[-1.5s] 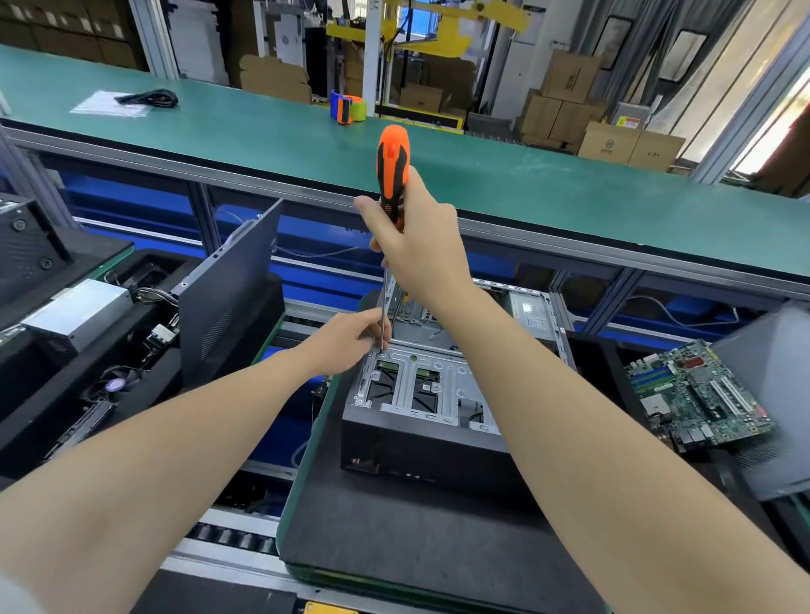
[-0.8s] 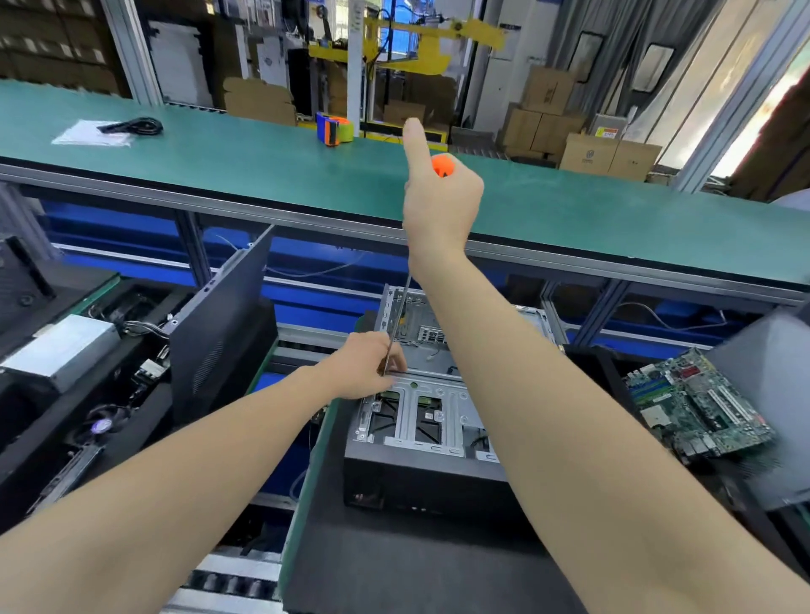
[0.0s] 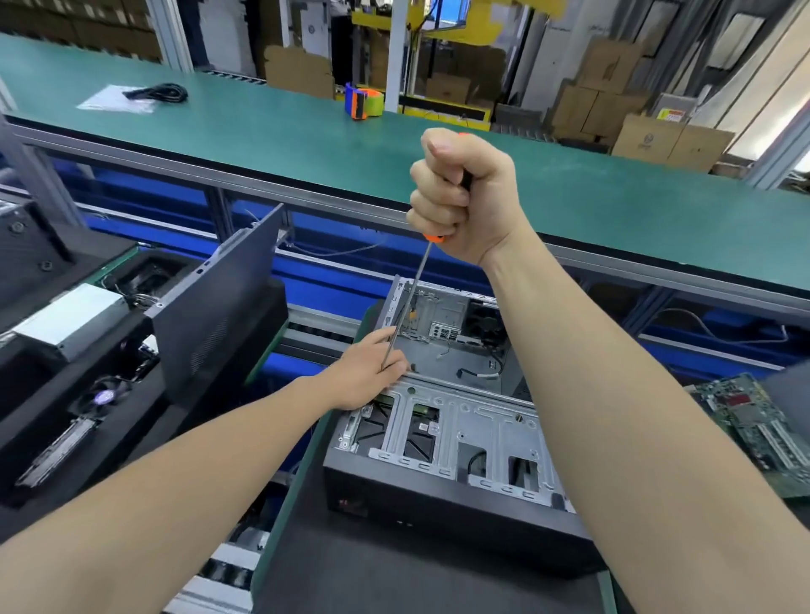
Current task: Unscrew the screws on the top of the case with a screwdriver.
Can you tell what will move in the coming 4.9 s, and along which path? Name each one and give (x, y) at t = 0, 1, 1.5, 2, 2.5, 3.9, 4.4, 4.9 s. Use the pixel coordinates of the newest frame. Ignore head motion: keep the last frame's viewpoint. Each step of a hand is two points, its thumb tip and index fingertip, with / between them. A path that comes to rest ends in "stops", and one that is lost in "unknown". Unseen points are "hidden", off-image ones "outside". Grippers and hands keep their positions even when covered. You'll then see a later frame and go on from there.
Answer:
orange and black screwdriver: (435, 235) (398, 229) (405, 140) (399, 223) (448, 142) (429, 144) (421, 144) (407, 168)
left hand: (402, 365)/(402, 379) (401, 367)/(408, 374) (401, 366)/(412, 357) (401, 366)/(407, 370) stops
right hand: (413, 156)/(453, 174) (363, 146)/(399, 165) (379, 79)/(394, 168) (369, 140)/(416, 161) (420, 109)/(429, 167) (384, 161)/(424, 172) (366, 160)/(408, 181) (366, 180)/(395, 215)

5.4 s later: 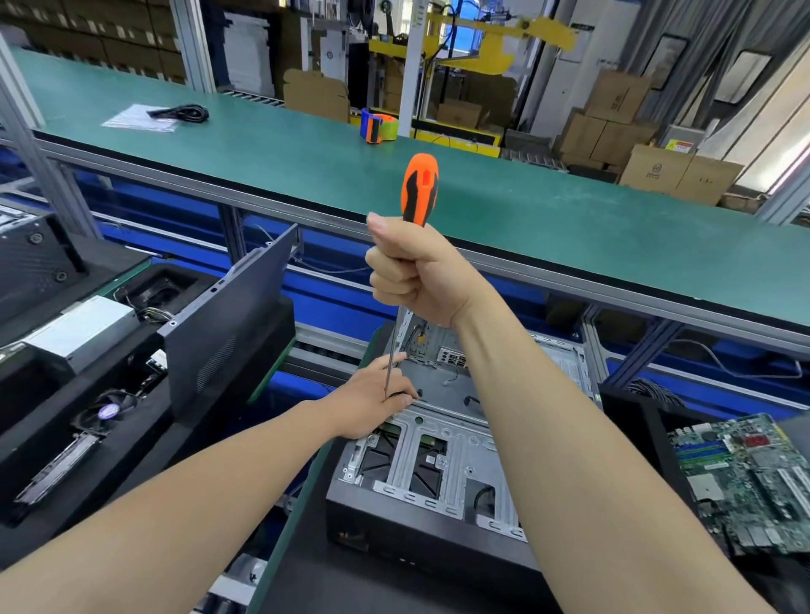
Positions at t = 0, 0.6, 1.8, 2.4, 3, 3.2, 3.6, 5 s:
orange and black screwdriver: (416, 203) (427, 204) (414, 206) (440, 206) (436, 207) (428, 209) (425, 211) (389, 199)
right hand: (361, 226)/(409, 251) (380, 224)/(413, 260) (360, 253)/(411, 262) (412, 214)/(412, 250) (380, 248)/(429, 265) (373, 254)/(421, 266) (402, 208)/(406, 260) (339, 226)/(389, 251)

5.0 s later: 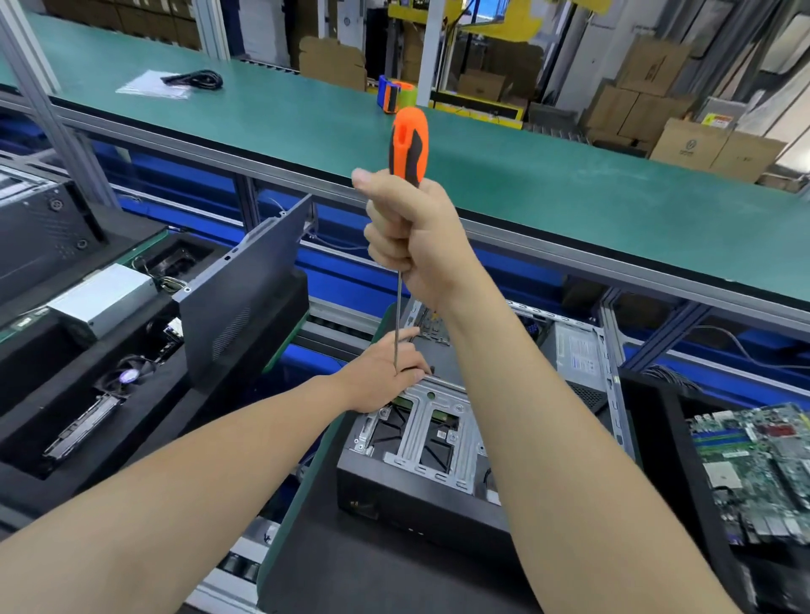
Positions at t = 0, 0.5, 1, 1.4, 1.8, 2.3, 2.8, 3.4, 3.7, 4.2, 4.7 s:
orange and black screwdriver: (408, 160) (445, 161) (482, 164) (465, 164) (479, 172) (458, 171) (480, 174) (457, 167) (453, 168) (458, 167) (483, 171)
left hand: (422, 368)/(428, 373) (421, 369)/(425, 374) (422, 372)/(425, 376) (421, 371)/(425, 377) (416, 382)/(438, 358) (395, 380)/(403, 382) (411, 373)/(406, 375) (404, 378)/(405, 378) (404, 380)/(407, 380) (409, 364)/(415, 372) (411, 370)/(412, 376)
right hand: (354, 189)/(406, 216) (412, 157)/(420, 207) (431, 180)/(468, 207) (410, 202)/(456, 217) (445, 184)/(447, 225) (412, 187)/(416, 213) (448, 201)/(451, 213) (455, 212)/(434, 203) (429, 171)/(444, 183) (454, 189)/(449, 177) (452, 162)/(456, 199)

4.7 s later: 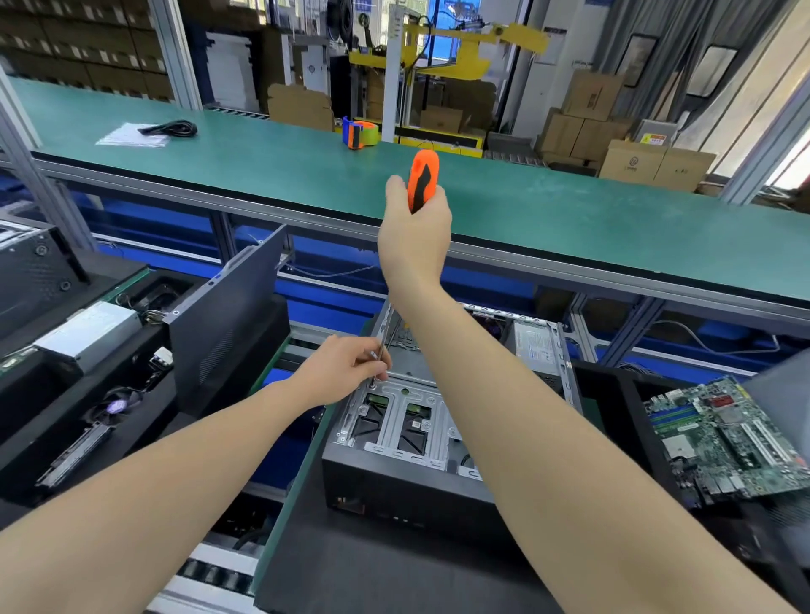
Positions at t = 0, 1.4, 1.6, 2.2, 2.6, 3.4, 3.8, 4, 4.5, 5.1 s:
orange and black screwdriver: (421, 190) (399, 182) (384, 186) (407, 188) (385, 186) (386, 183) (417, 177) (436, 170) (467, 171) (672, 316)
left hand: (383, 366)/(385, 372) (380, 373)/(387, 376) (377, 371)/(382, 377) (376, 374)/(385, 375) (377, 368)/(384, 377) (368, 379)/(376, 379) (377, 369)/(383, 366) (376, 364)/(384, 360) (399, 355)/(406, 350) (590, 408)/(595, 391)
right hand: (397, 184)/(402, 213) (353, 219)/(397, 221) (339, 201)/(375, 225) (366, 199)/(395, 227) (338, 203)/(378, 233) (338, 199)/(366, 222) (368, 189)/(389, 212) (386, 181)/(407, 205) (423, 173)/(437, 205) (635, 288)/(656, 329)

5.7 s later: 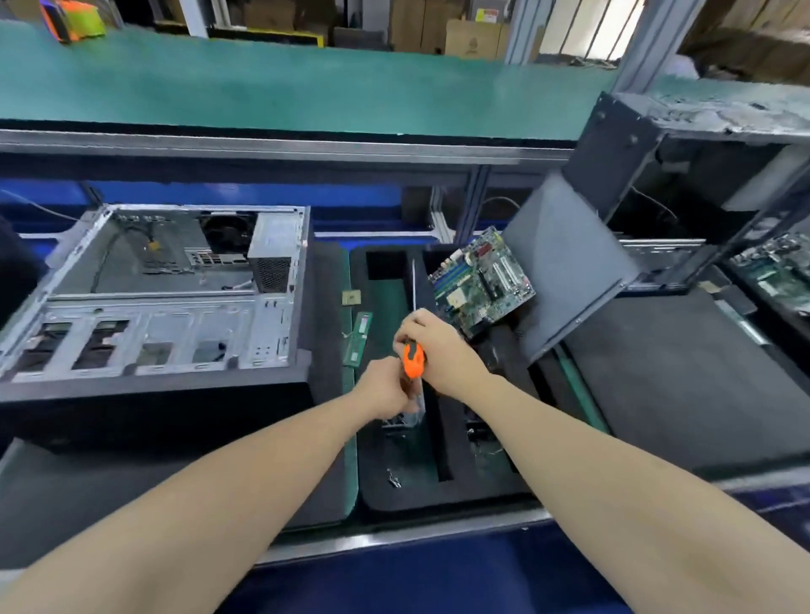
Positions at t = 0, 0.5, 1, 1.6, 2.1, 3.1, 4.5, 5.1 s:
orange and black screwdriver: (414, 358) (423, 367) (343, 245) outside outside outside outside outside
left hand: (412, 407)/(410, 395) (420, 428)/(417, 417) (338, 281)/(332, 250) (38, 286)/(90, 246) (54, 315)/(92, 329) (112, 321)/(118, 316) (117, 334)/(131, 320) (119, 336)/(121, 315)
right hand: (401, 348)/(401, 348) (410, 358)/(411, 360) (324, 235)/(328, 231) outside outside outside outside outside

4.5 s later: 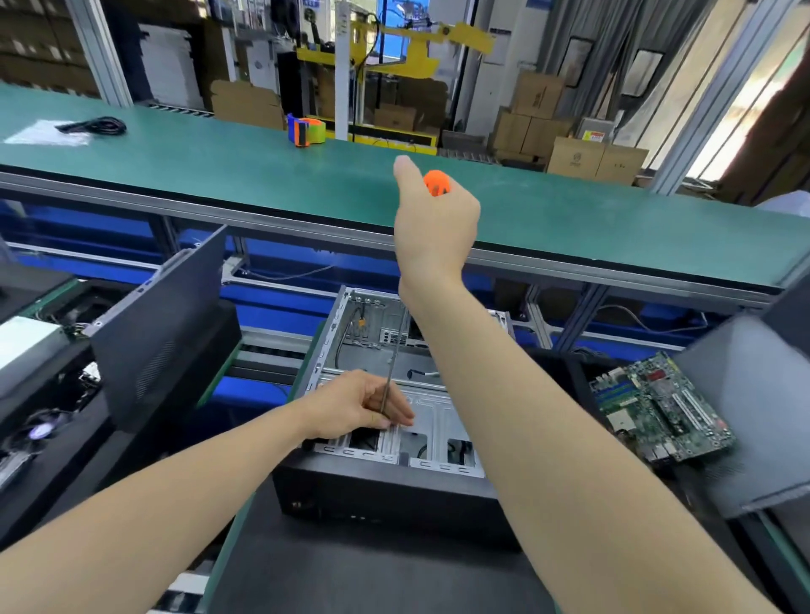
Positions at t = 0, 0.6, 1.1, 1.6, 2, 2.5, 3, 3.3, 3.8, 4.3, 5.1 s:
orange and black screwdriver: (435, 189) (395, 224) (400, 190) (397, 228) (428, 198) (401, 194) (421, 199) (381, 200) (396, 227) (408, 203) (422, 208)
left hand: (391, 422)/(411, 412) (388, 422)/(397, 404) (384, 422)/(386, 421) (385, 418)/(389, 418) (386, 417)/(385, 417) (388, 416)/(387, 414) (386, 416)/(382, 419) (387, 419)/(385, 423) (384, 417)/(380, 421) (373, 418)/(383, 424) (360, 420)/(383, 427)
right hand: (404, 172)/(435, 217) (356, 214)/(393, 210) (364, 177)/(395, 219) (357, 221)/(400, 224) (389, 183)/(418, 217) (355, 229)/(403, 231) (373, 197)/(396, 226) (336, 228)/(384, 237) (347, 229)/(385, 239) (359, 226)/(409, 238) (377, 210)/(413, 239)

